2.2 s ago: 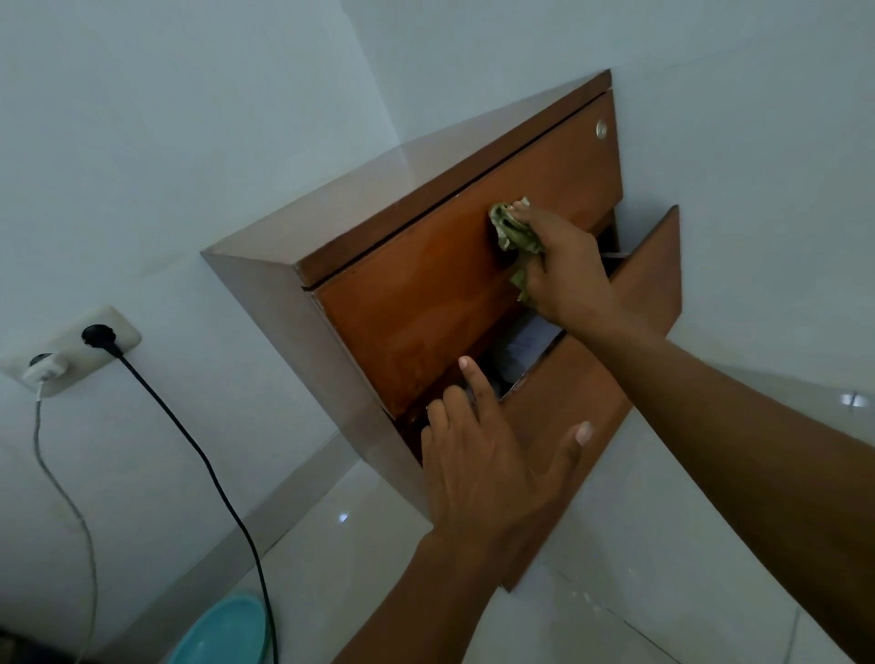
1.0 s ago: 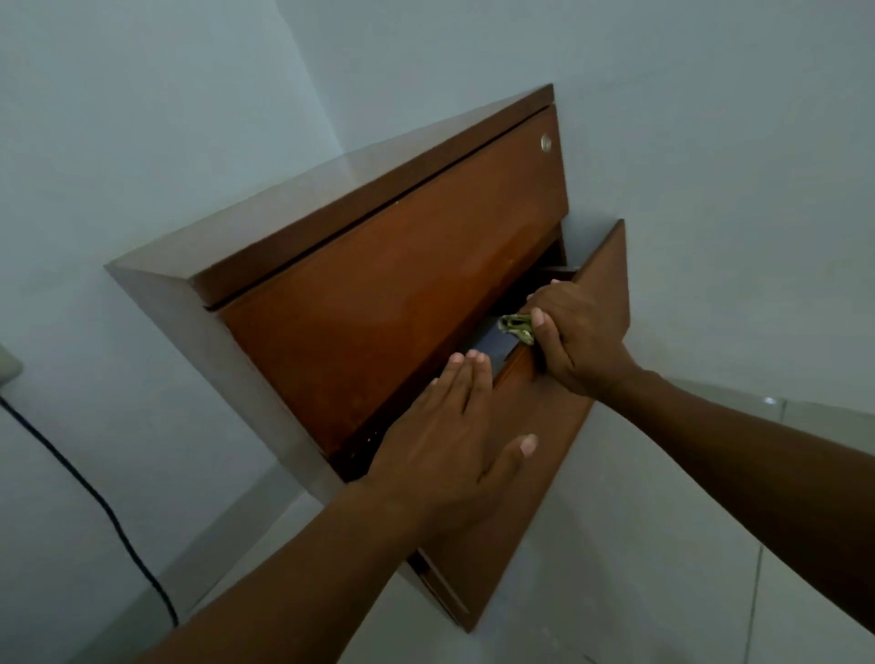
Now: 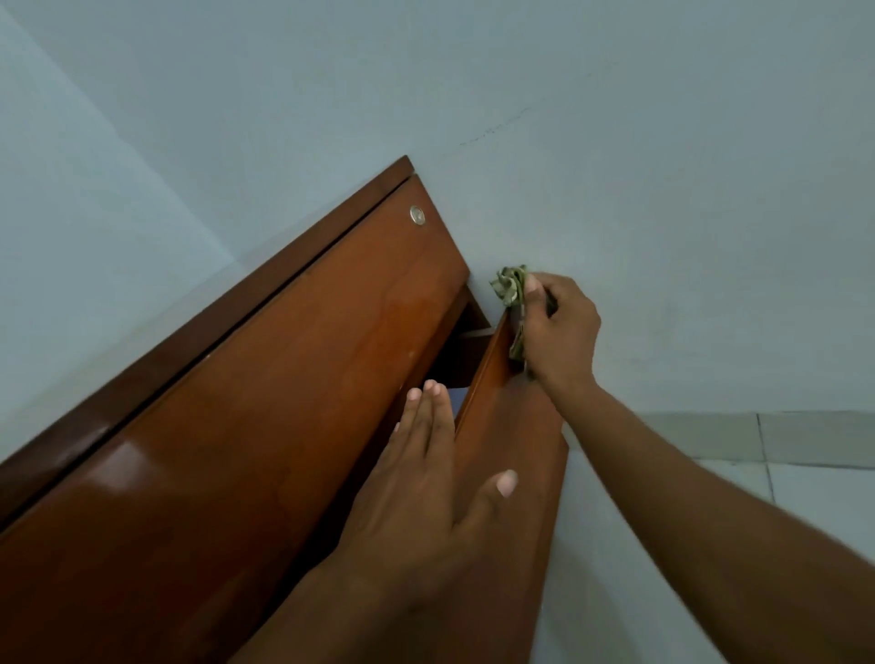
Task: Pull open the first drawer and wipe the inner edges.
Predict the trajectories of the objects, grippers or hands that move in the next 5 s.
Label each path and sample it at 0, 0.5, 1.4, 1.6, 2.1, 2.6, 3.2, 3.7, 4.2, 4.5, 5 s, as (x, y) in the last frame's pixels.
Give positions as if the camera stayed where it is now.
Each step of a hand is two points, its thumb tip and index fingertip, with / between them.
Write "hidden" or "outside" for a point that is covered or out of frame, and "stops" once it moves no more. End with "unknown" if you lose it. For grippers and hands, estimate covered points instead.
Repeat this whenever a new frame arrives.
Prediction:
green patterned cloth: (511, 298) (471, 325) (443, 454) (423, 476) (469, 400) (410, 375) (483, 431) (410, 536) outside (442, 539) (406, 555)
brown wooden drawer: (499, 513) (499, 513) (447, 505) (423, 511) (412, 506) stops
left hand: (513, 471)/(441, 374) (480, 464)/(412, 373) (409, 450)/(375, 379) (407, 468)/(383, 391) (397, 420)/(394, 347) (387, 343)/(394, 281) (388, 349)/(390, 283) unknown
right hand: (540, 282)/(529, 279) (486, 331)/(466, 309) (465, 465)/(465, 419) (436, 475)/(437, 433) (482, 402)/(496, 380) (419, 396)/(432, 351) (495, 428)/(488, 409) unknown

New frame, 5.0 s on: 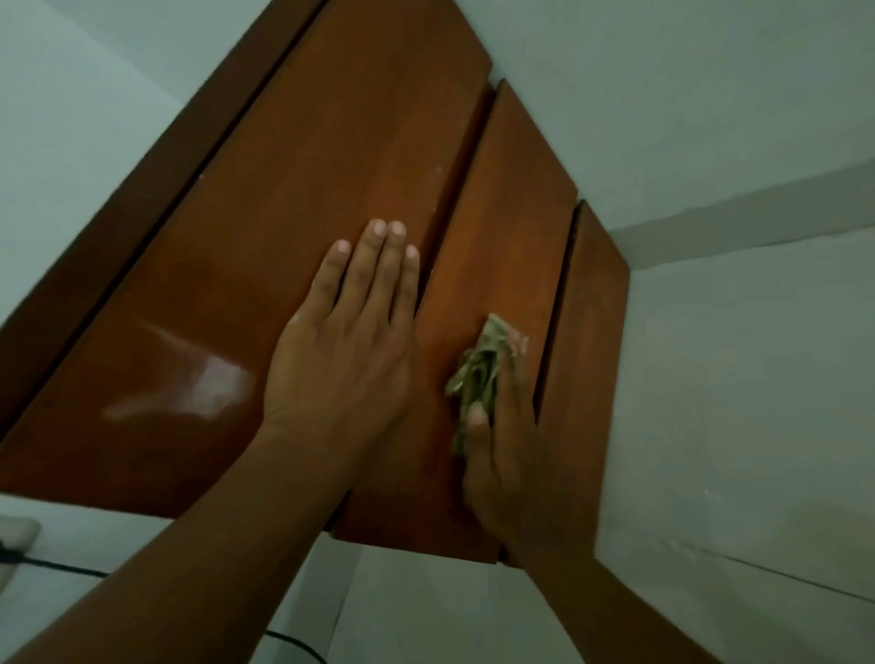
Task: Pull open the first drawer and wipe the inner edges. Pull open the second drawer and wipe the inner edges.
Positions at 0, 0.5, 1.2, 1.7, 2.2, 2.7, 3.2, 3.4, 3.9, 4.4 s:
green patterned cloth: (479, 372) (492, 247) (477, 306) (549, 164) (550, 247) (490, 302) (493, 304) (492, 305) (494, 304) (513, 506)
brown wooden drawer: (577, 383) (577, 383) (577, 383) (577, 383) (577, 383) (577, 383) (589, 395) (599, 396) (615, 404) (609, 391)
left hand: (423, 318)/(408, 230) (425, 314)/(418, 239) (443, 318)/(438, 254) (468, 305)/(457, 240) (482, 325)/(481, 251) (580, 582)/(538, 502) (627, 540)/(541, 486) (613, 515)/(546, 481) (580, 493)/(548, 467) (470, 528)/(435, 442)
right hand: (481, 396)/(508, 341) (486, 271)/(504, 223) (475, 342)/(484, 287) (553, 186)/(556, 160) (561, 241)/(545, 229) (500, 319)/(497, 283) (500, 316)/(496, 280) (503, 317)/(499, 280) (508, 315)/(501, 281) (538, 559)/(515, 526)

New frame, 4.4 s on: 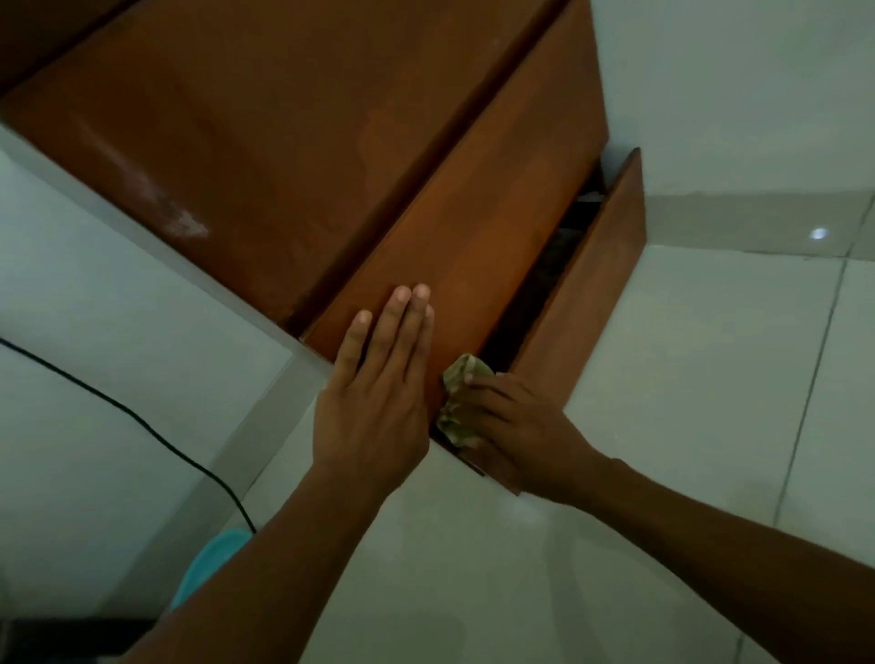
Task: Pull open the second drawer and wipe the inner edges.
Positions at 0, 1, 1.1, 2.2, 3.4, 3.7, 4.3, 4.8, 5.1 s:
green patterned cloth: (459, 390) (556, 253) (555, 259) (529, 319) (634, 264) (552, 324) (632, 217) (570, 363) (592, 297)
left hand: (424, 379)/(415, 301) (493, 302)/(487, 223) (494, 302)/(487, 225) (490, 311)/(485, 229) (535, 237)/(532, 160) (532, 230)/(541, 155) (535, 234)/(553, 166) (557, 234)/(569, 174) (569, 234)/(573, 172)
right hand: (468, 435)/(455, 408) (559, 243)/(564, 261) (560, 219)/(565, 249) (513, 377)/(506, 336) (662, 251)/(647, 244) (532, 354)/(565, 325) (622, 224)/(632, 217) (580, 355)/(586, 338) (576, 325)/(604, 298)

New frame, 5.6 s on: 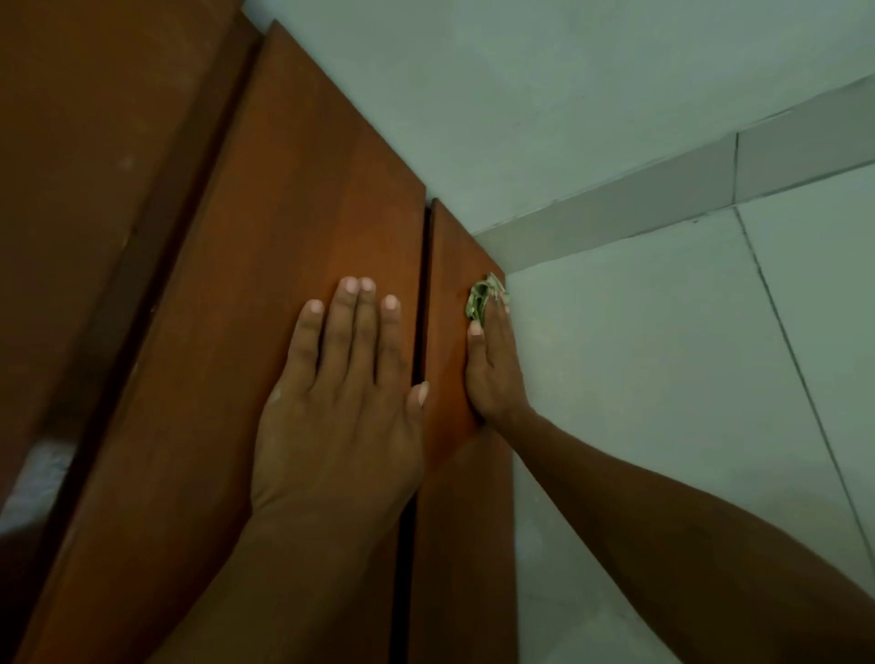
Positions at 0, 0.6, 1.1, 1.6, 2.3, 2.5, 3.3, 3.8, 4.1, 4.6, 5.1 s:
green patterned cloth: (484, 297) (493, 439) (448, 307) (503, 297) (443, 499) (473, 361) (557, 322) (607, 73) hidden hidden hidden
left hand: (423, 369)/(378, 282) (424, 371)/(395, 276) (414, 378)/(393, 279) (422, 380)/(392, 279) (419, 376)/(390, 284) (426, 381)/(394, 284) (439, 384)/(401, 291) (369, 474)/(341, 333) (165, 500)/(88, 212) unknown
right hand: (478, 323)/(490, 296) (501, 432)/(485, 411) (450, 351)/(453, 308) (509, 293)/(497, 305) (448, 559)/(453, 486) (472, 401)/(483, 358) (543, 309)/(541, 322) (539, 79)/(512, 117) unknown

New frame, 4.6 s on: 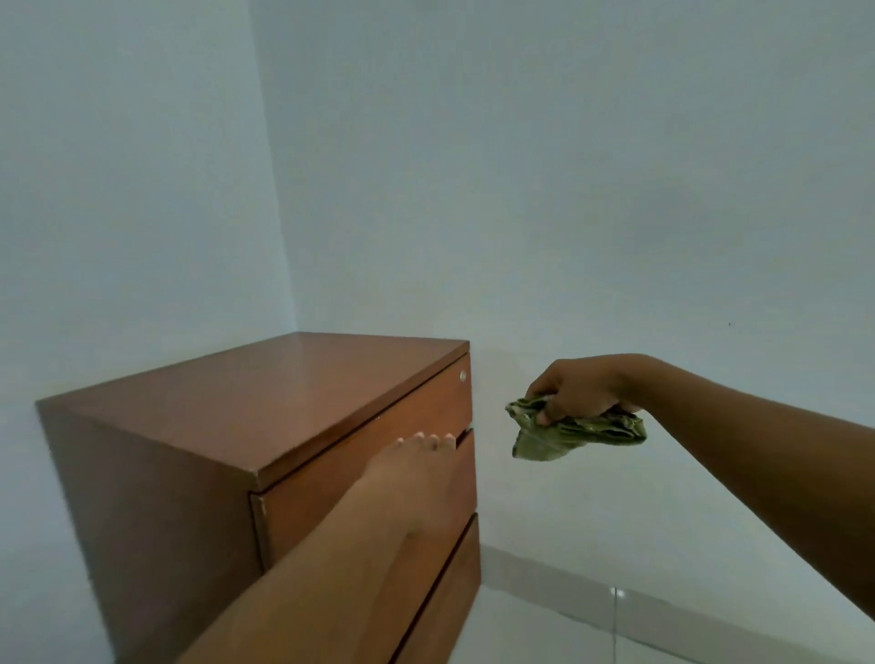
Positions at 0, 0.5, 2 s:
green patterned cloth: (571, 430) (512, 328) (459, 268)
left hand: (452, 485)/(452, 427) (419, 358)/(419, 345) (404, 253)/(391, 269)
right hand: (543, 419)/(532, 423) (489, 320)/(480, 329) (437, 270)/(434, 271)

